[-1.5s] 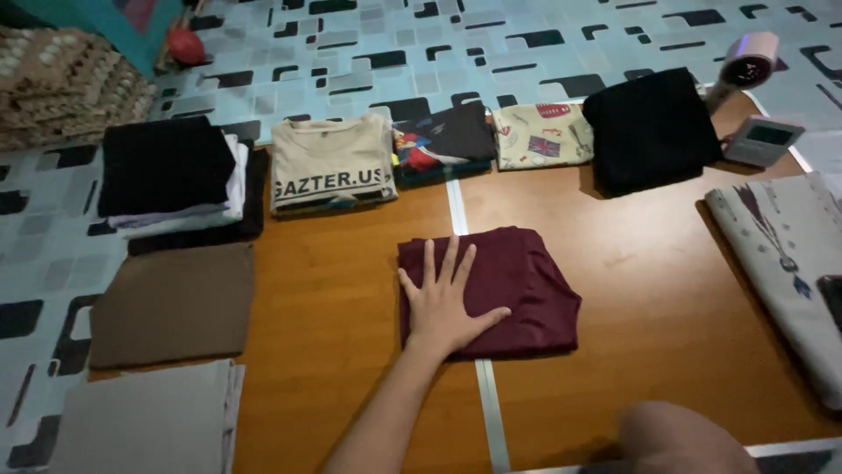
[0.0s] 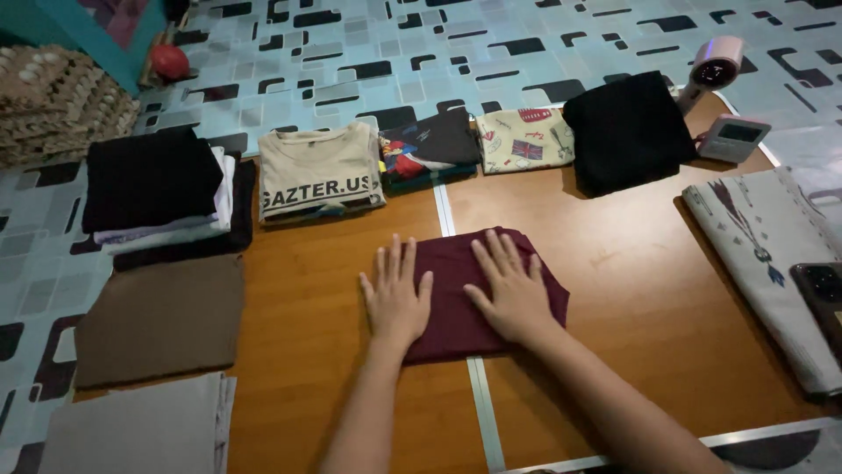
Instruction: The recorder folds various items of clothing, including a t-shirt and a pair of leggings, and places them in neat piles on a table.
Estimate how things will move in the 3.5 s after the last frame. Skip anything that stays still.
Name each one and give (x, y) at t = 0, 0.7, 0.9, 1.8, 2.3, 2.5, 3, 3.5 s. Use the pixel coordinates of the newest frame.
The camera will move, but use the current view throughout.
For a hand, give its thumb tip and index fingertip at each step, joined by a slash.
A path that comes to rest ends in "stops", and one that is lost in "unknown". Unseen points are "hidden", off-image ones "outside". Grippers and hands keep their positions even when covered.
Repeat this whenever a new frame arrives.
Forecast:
left hand: (433, 273)/(414, 237) (404, 348)/(387, 353) (398, 349)/(384, 357) (470, 326)/(433, 259) (483, 341)/(430, 259) (484, 344)/(431, 258) (411, 300)/(374, 280) (417, 301)/(396, 294)
right hand: (464, 290)/(474, 240) (557, 338)/(571, 334) (565, 339)/(577, 334) (444, 309)/(445, 260) (462, 290)/(477, 239) (462, 313)/(461, 263) (524, 281)/(545, 242) (505, 305)/(526, 282)

